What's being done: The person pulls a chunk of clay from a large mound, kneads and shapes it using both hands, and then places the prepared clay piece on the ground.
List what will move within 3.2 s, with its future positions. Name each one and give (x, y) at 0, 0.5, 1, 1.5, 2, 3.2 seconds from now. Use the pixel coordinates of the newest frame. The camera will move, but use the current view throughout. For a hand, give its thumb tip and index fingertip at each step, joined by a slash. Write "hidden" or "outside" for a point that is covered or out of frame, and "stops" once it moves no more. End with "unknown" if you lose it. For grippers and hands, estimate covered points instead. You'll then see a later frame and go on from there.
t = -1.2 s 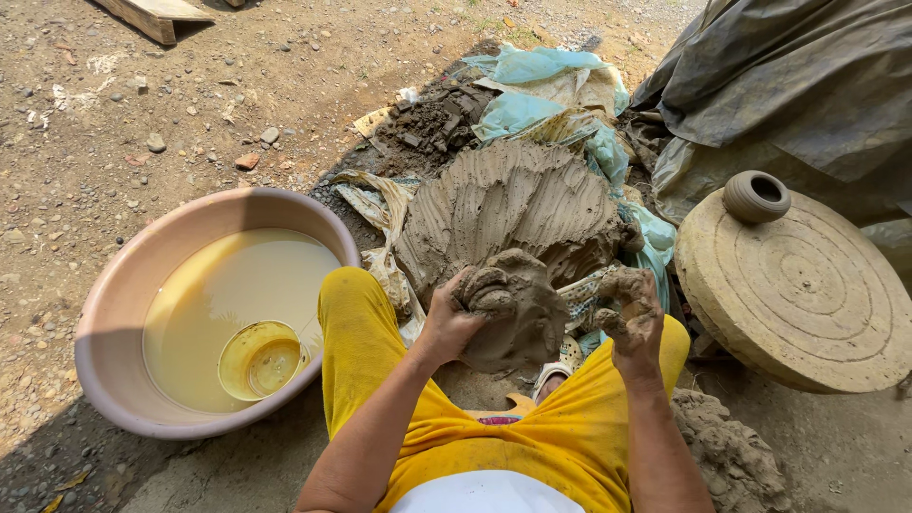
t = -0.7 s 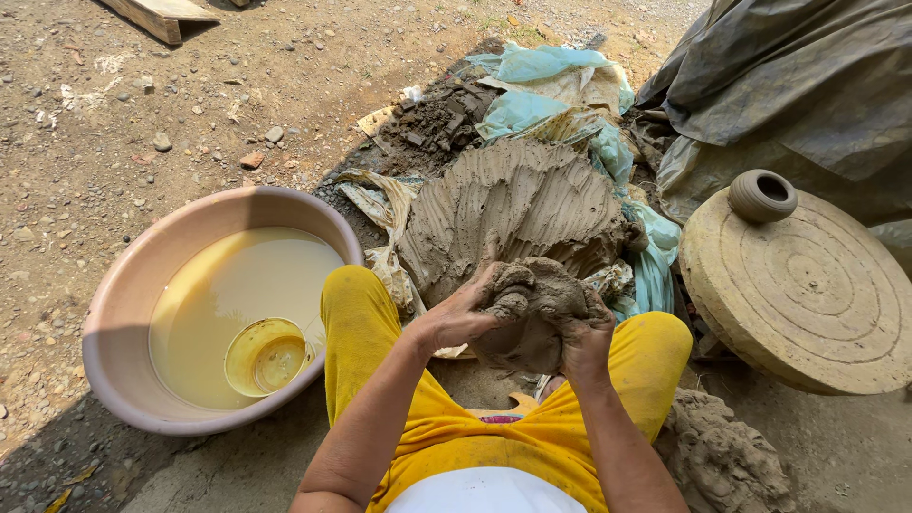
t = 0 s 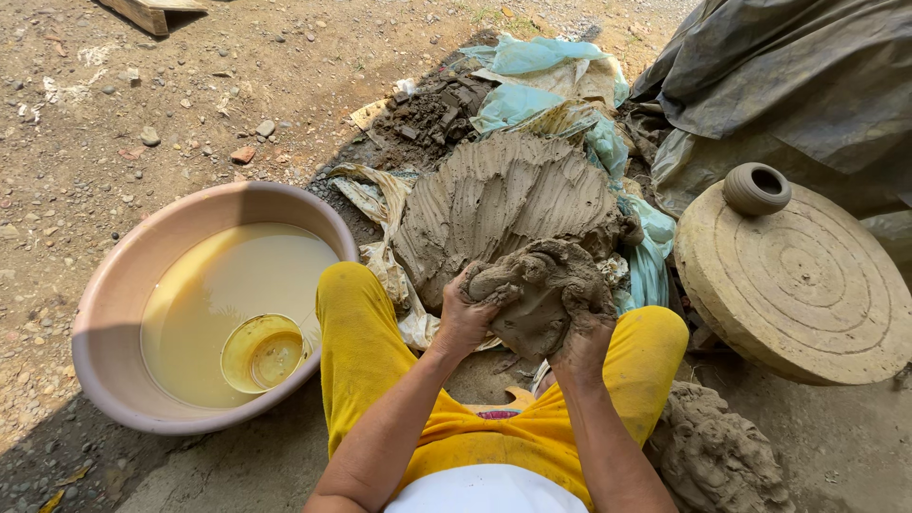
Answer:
kneaded lump of wet brown clay: (539, 295) (542, 297) (554, 305) (537, 311) (517, 329) hidden
left hand: (515, 294)/(509, 271) (519, 321)/(490, 270) (496, 341)/(468, 252) (517, 315)/(515, 290) (505, 346)/(500, 281) (509, 232)/(509, 209)
right hand: (573, 294)/(578, 272) (564, 306)/(569, 287) (586, 306)/(584, 283) (564, 309)/(566, 288) (523, 343)/(533, 313) unknown

